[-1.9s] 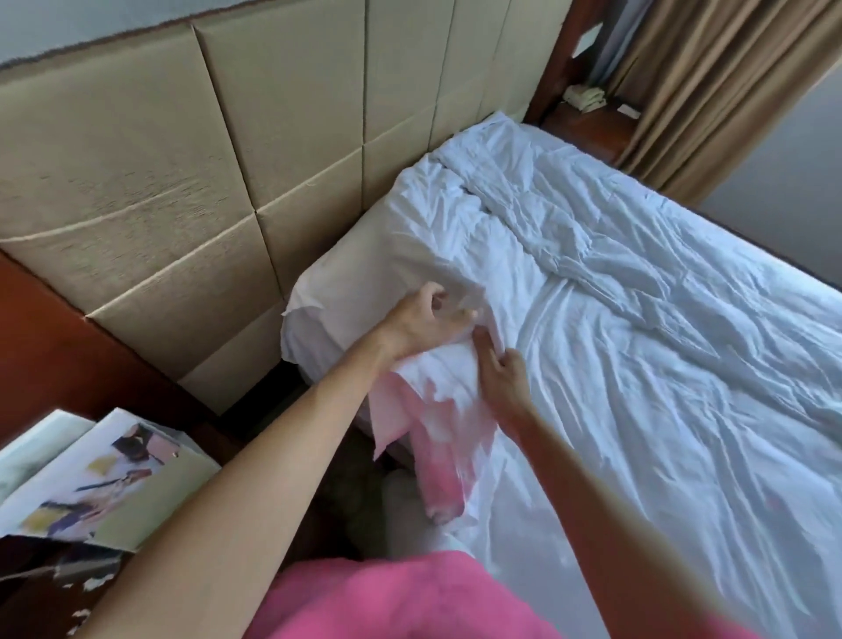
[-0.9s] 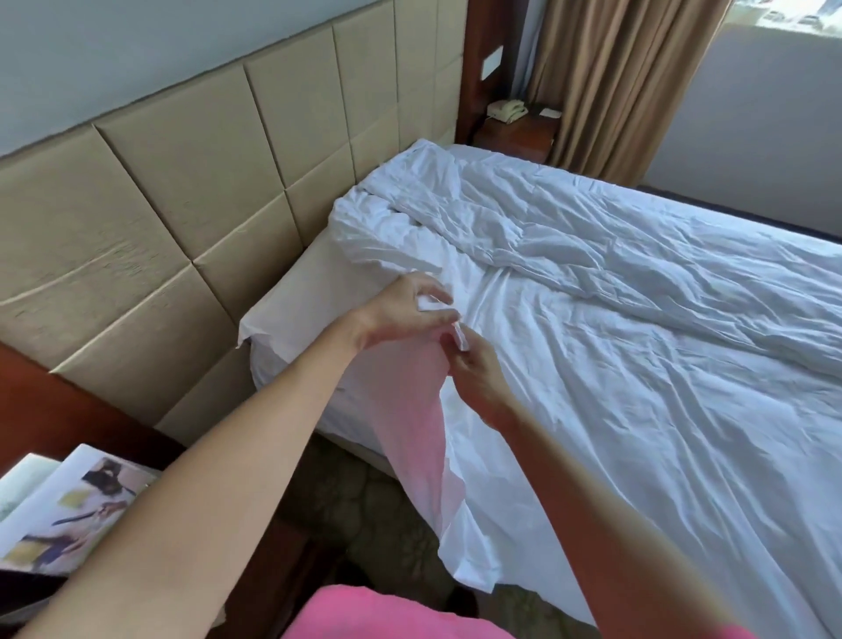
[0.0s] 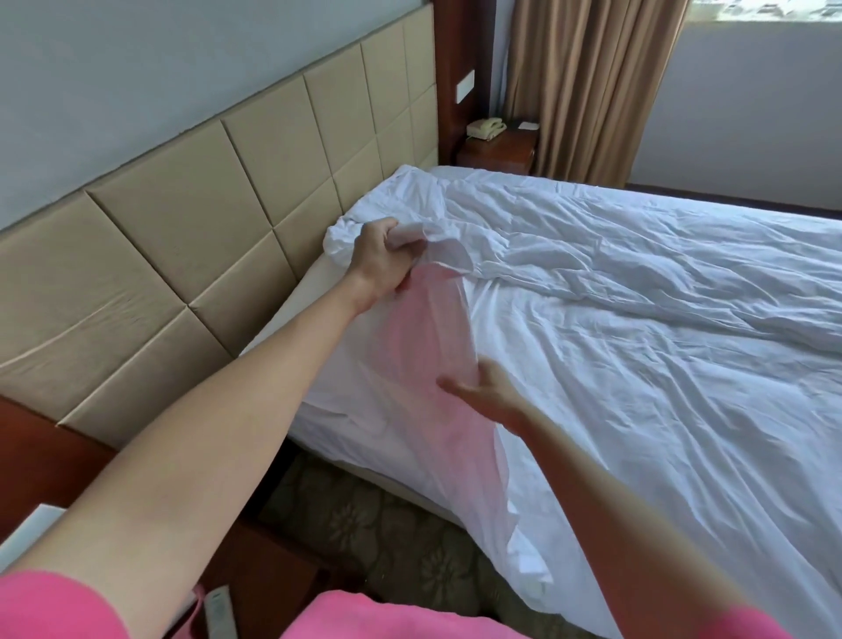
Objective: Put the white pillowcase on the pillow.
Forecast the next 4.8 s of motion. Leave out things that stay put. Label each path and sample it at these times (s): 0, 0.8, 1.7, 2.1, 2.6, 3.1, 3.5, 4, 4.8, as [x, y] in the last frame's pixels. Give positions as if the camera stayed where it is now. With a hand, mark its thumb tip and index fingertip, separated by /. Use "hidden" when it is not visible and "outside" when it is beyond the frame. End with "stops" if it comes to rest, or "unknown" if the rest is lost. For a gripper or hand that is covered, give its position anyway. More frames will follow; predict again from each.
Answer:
white duvet: [618, 343] [626, 324] [525, 225] [488, 208] [480, 179] [494, 153] [512, 162] [619, 309] [619, 309]
left hand: [419, 244]/[407, 254] [358, 236]/[356, 231] [324, 135]/[325, 129] [308, 119]/[307, 111] [341, 76]/[340, 64] [372, 54]/[371, 47] [390, 61]/[392, 57] [411, 159]/[413, 163] [429, 250]/[434, 257]
right hand: [440, 377]/[446, 373] [532, 322]/[531, 330] [487, 239]/[509, 261] [483, 161]/[507, 170] [504, 83]/[520, 96] [510, 49]/[522, 68] [512, 105]/[521, 112] [506, 177]/[506, 183] [539, 278]/[537, 285]

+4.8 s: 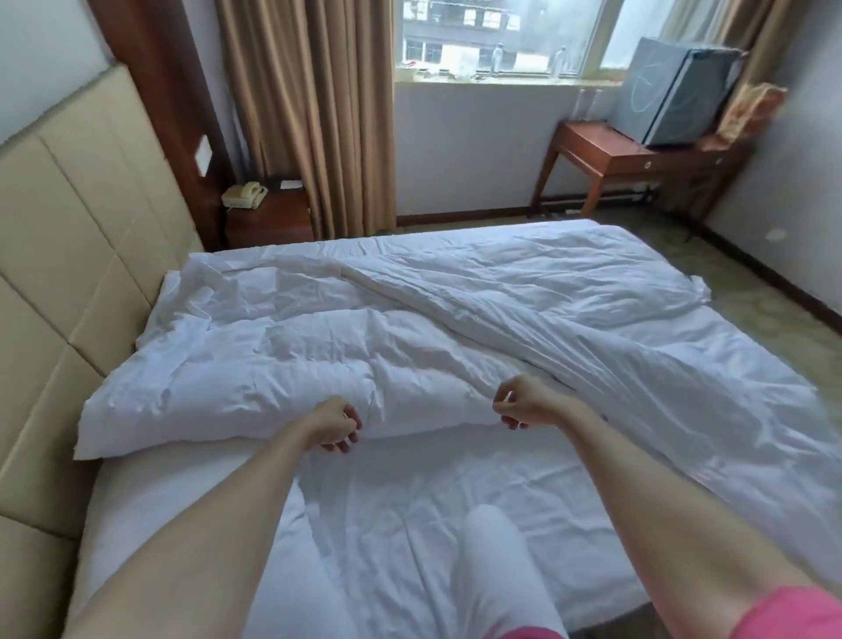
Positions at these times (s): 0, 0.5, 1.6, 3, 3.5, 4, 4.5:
white duvet: [460, 336] [460, 336] [460, 336] [682, 382] [730, 358] outside outside
left hand: [346, 425]/[359, 431] [566, 476]/[577, 489] outside outside outside outside outside
right hand: [502, 407]/[502, 414] [763, 518]/[759, 526] outside [782, 502]/[748, 490] [822, 468]/[804, 469] outside outside

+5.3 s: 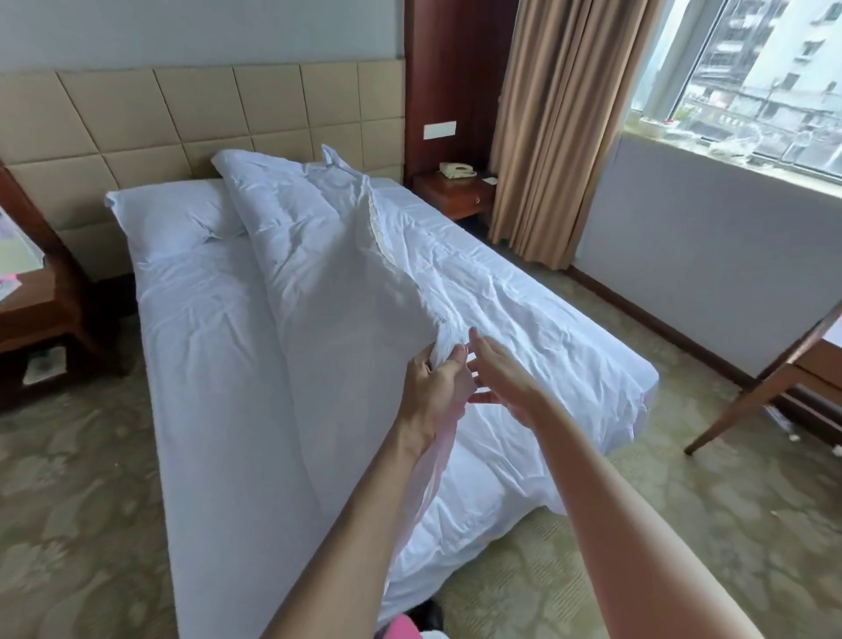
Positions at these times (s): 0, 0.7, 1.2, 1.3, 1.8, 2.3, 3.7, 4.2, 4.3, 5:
white duvet: [401, 303] [440, 274] [495, 266] [505, 263] [547, 255] [571, 265] [348, 351] stops
left hand: [462, 347]/[479, 352] [559, 281]/[553, 290] [592, 327]/[585, 336] [622, 332]/[612, 344] [724, 309]/[731, 322] [778, 296]/[759, 304] [735, 306]/[740, 306] [681, 252]/[684, 254] [674, 238]/[678, 239] [580, 213]/[581, 217]
right hand: [473, 326]/[459, 357] [522, 256]/[508, 306] [545, 337]/[538, 351] [571, 343]/[564, 351] [660, 298]/[672, 294] [706, 292]/[717, 287] [720, 289]/[720, 294] [678, 239]/[685, 244] [671, 230]/[678, 233] [579, 199]/[585, 202]

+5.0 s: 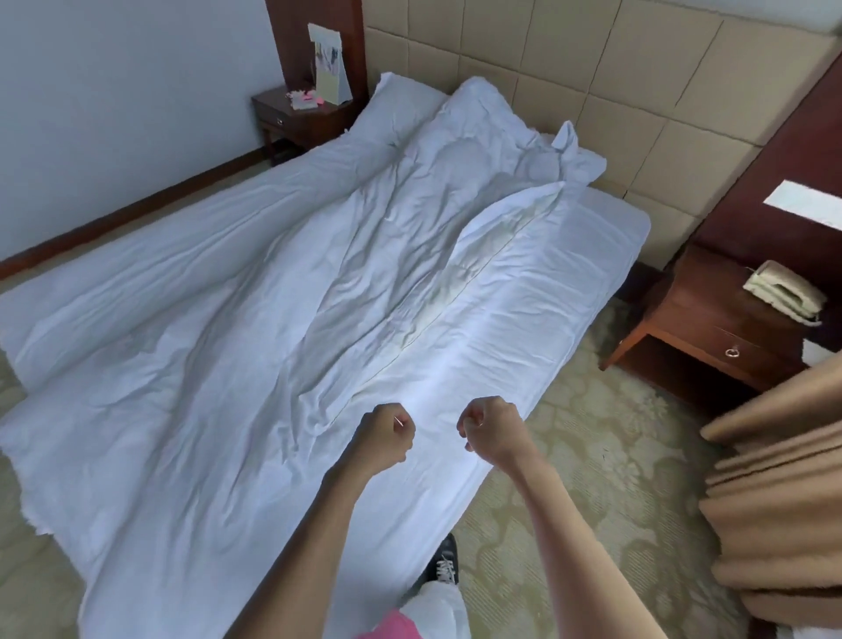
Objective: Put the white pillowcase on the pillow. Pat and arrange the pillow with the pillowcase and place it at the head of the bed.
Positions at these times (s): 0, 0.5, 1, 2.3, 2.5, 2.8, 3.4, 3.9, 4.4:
white duvet: [316, 303] [316, 303] [316, 303] [401, 271] [415, 268] [415, 268] [407, 280] [457, 255] [483, 226]
left hand: [405, 425]/[408, 435] [484, 309]/[487, 317] [515, 289]/[519, 294] [463, 335]/[458, 325] [456, 329]/[451, 336] [434, 322]/[439, 329] [418, 328]/[417, 334] [475, 318]/[473, 315] [507, 262]/[505, 272]
right hand: [480, 422]/[462, 434] [544, 297]/[533, 303] [557, 257]/[557, 265] [490, 300]/[483, 288] [489, 293]/[480, 282] [466, 297]/[457, 296] [459, 294]/[454, 296] [508, 277]/[509, 270] [525, 233]/[516, 233]

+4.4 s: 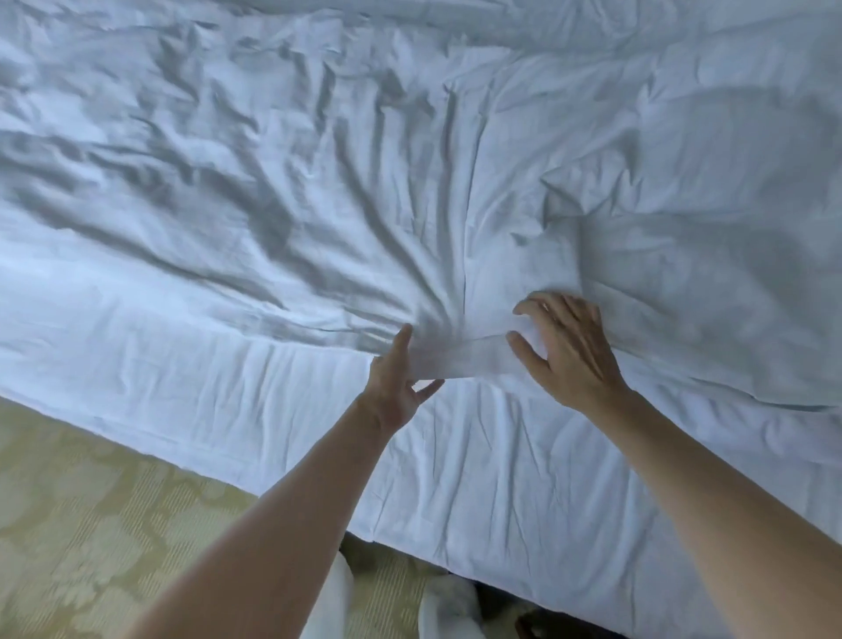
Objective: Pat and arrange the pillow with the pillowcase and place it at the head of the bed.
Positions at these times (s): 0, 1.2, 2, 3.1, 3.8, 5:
white duvet: [408, 204] [728, 232] [826, 231] [838, 231] outside outside
left hand: [418, 322]/[430, 339] [686, 375]/[682, 358] [715, 444]/[788, 411] [761, 444]/[735, 428] outside outside
right hand: [515, 331]/[519, 315] outside outside outside outside outside

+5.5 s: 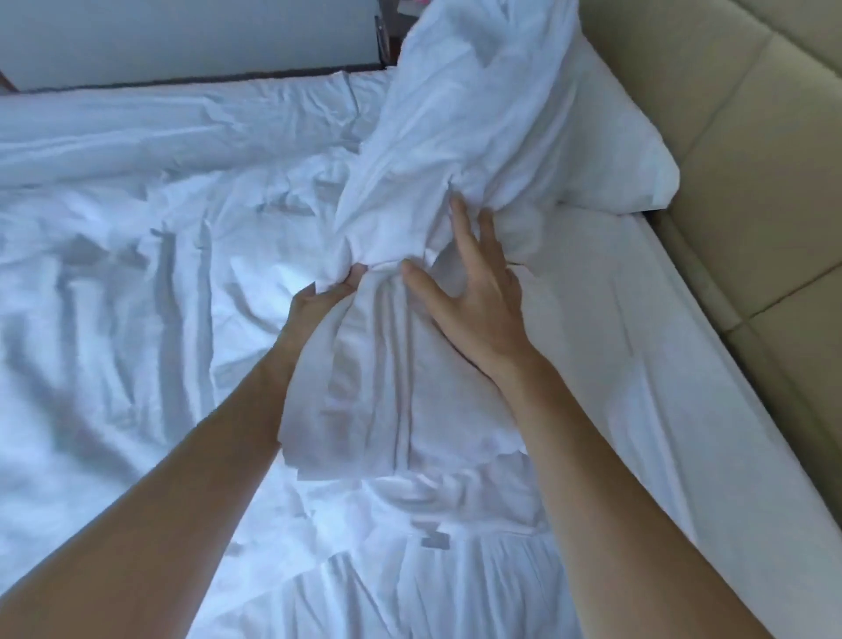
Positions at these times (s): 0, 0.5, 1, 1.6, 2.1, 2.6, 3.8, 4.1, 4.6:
white duvet: [289, 329] [55, 377] outside outside outside outside [4, 419] outside outside
right hand: [404, 257]/[458, 186] [28, 417]/[70, 324] [22, 430]/[107, 321] [60, 454]/[130, 351] [133, 579]/[173, 408] [146, 571]/[192, 425] [161, 575]/[204, 420] stops

